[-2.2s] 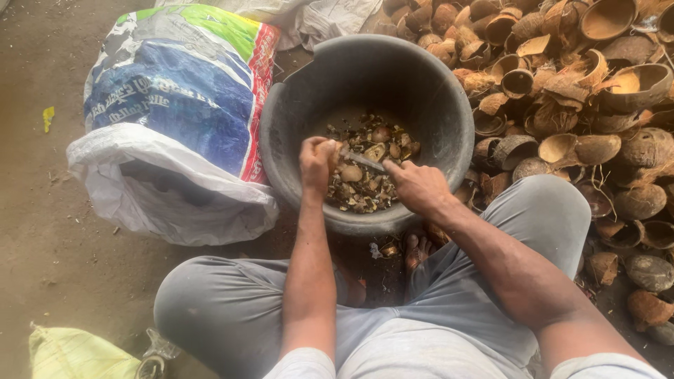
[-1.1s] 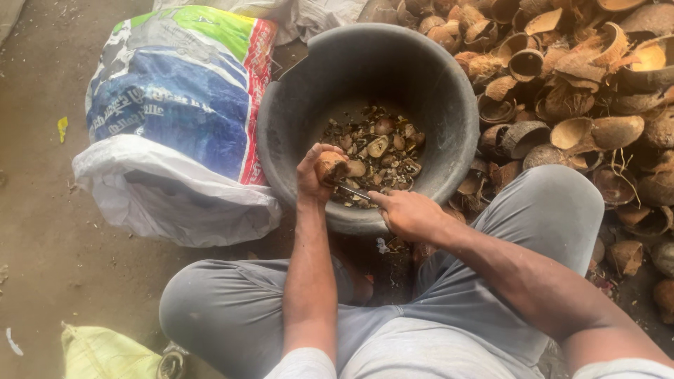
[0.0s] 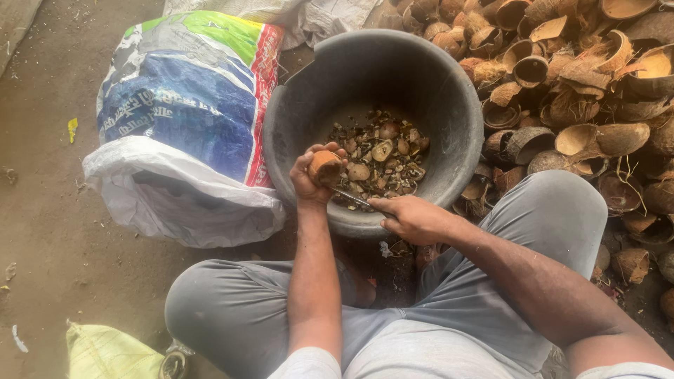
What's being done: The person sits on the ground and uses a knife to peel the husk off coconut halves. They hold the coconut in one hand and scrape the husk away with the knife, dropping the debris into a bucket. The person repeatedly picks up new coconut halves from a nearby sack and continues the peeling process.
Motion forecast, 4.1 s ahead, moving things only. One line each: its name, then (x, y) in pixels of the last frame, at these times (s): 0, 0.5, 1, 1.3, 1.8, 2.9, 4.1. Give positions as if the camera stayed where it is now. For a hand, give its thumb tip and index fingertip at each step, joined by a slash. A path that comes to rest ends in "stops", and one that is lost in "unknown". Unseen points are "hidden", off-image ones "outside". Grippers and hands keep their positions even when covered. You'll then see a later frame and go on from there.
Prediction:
knife with dark handle: (364, 203) (359, 202) (361, 196) (359, 197) (356, 202) (370, 191) (364, 183)
left hand: (311, 153)/(322, 146) (317, 151)/(329, 145) (308, 144)/(318, 138) (320, 144)/(332, 141) (315, 147)/(322, 146) (302, 151)/(308, 143) (321, 149)/(329, 149)
right hand: (384, 221)/(370, 196) (373, 224)/(363, 199) (377, 219)/(368, 192) (381, 219)/(367, 195) (367, 219)/(357, 198) (378, 209)/(367, 182) (379, 201)/(365, 180)

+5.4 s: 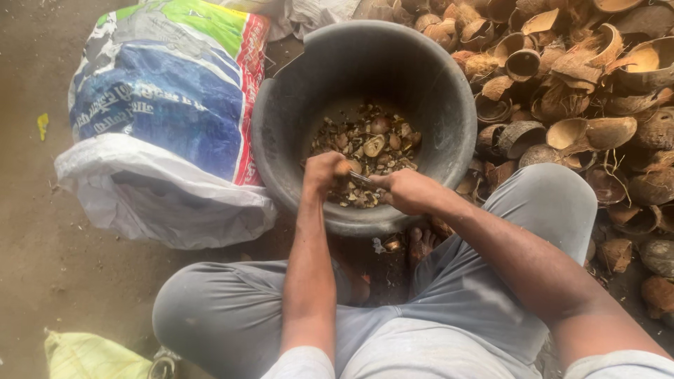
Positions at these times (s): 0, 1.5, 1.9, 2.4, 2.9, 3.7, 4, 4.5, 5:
small brown coconut half: (340, 168) (328, 152) (328, 154) (328, 159) (333, 170) (330, 165) (343, 166) (331, 163) (344, 163)
knife with dark handle: (365, 180) (367, 178) (365, 185) (365, 186) (357, 200) (358, 201) (359, 196) (353, 195) (361, 196)
left hand: (338, 156)/(345, 163) (318, 140)/(318, 136) (313, 136)/(325, 140) (314, 143)/(326, 139) (320, 150)/(328, 147) (318, 144)/(329, 140) (335, 149)/(342, 145) (312, 145)/(317, 145) (333, 145)/(341, 144)
right hand: (387, 194)/(370, 177) (393, 192)/(373, 172) (382, 199)/(367, 179) (395, 201)/(374, 180) (383, 212)/(364, 191) (382, 221)/(365, 196) (385, 215)/(366, 190) (365, 212)/(351, 186) (383, 214)/(366, 188)

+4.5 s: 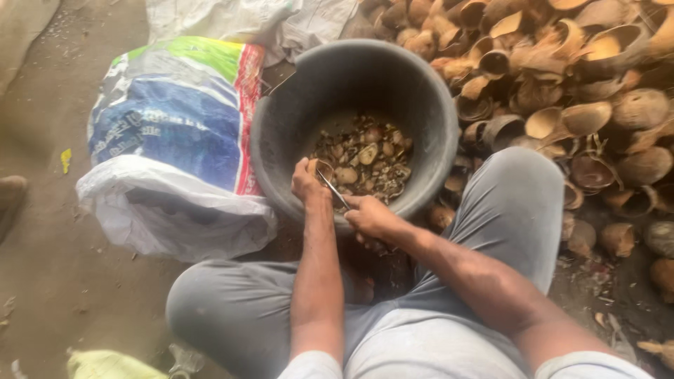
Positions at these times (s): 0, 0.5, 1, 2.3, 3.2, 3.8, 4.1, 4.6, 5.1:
left hand: (301, 156)/(306, 155) (318, 154)/(327, 152) (295, 151)/(303, 150) (300, 157)/(309, 152) (301, 156)/(314, 150) (297, 154)/(312, 149) (300, 159)/(314, 153) (295, 157)/(312, 150) (293, 157)/(307, 151)
right hand: (352, 213)/(339, 191) (373, 215)/(355, 192) (354, 216)/(344, 193) (340, 208)/(329, 194) (354, 213)/(337, 190) (351, 214)/(337, 195) (342, 214)/(333, 200) (345, 215)/(331, 204) (348, 217)/(335, 212)

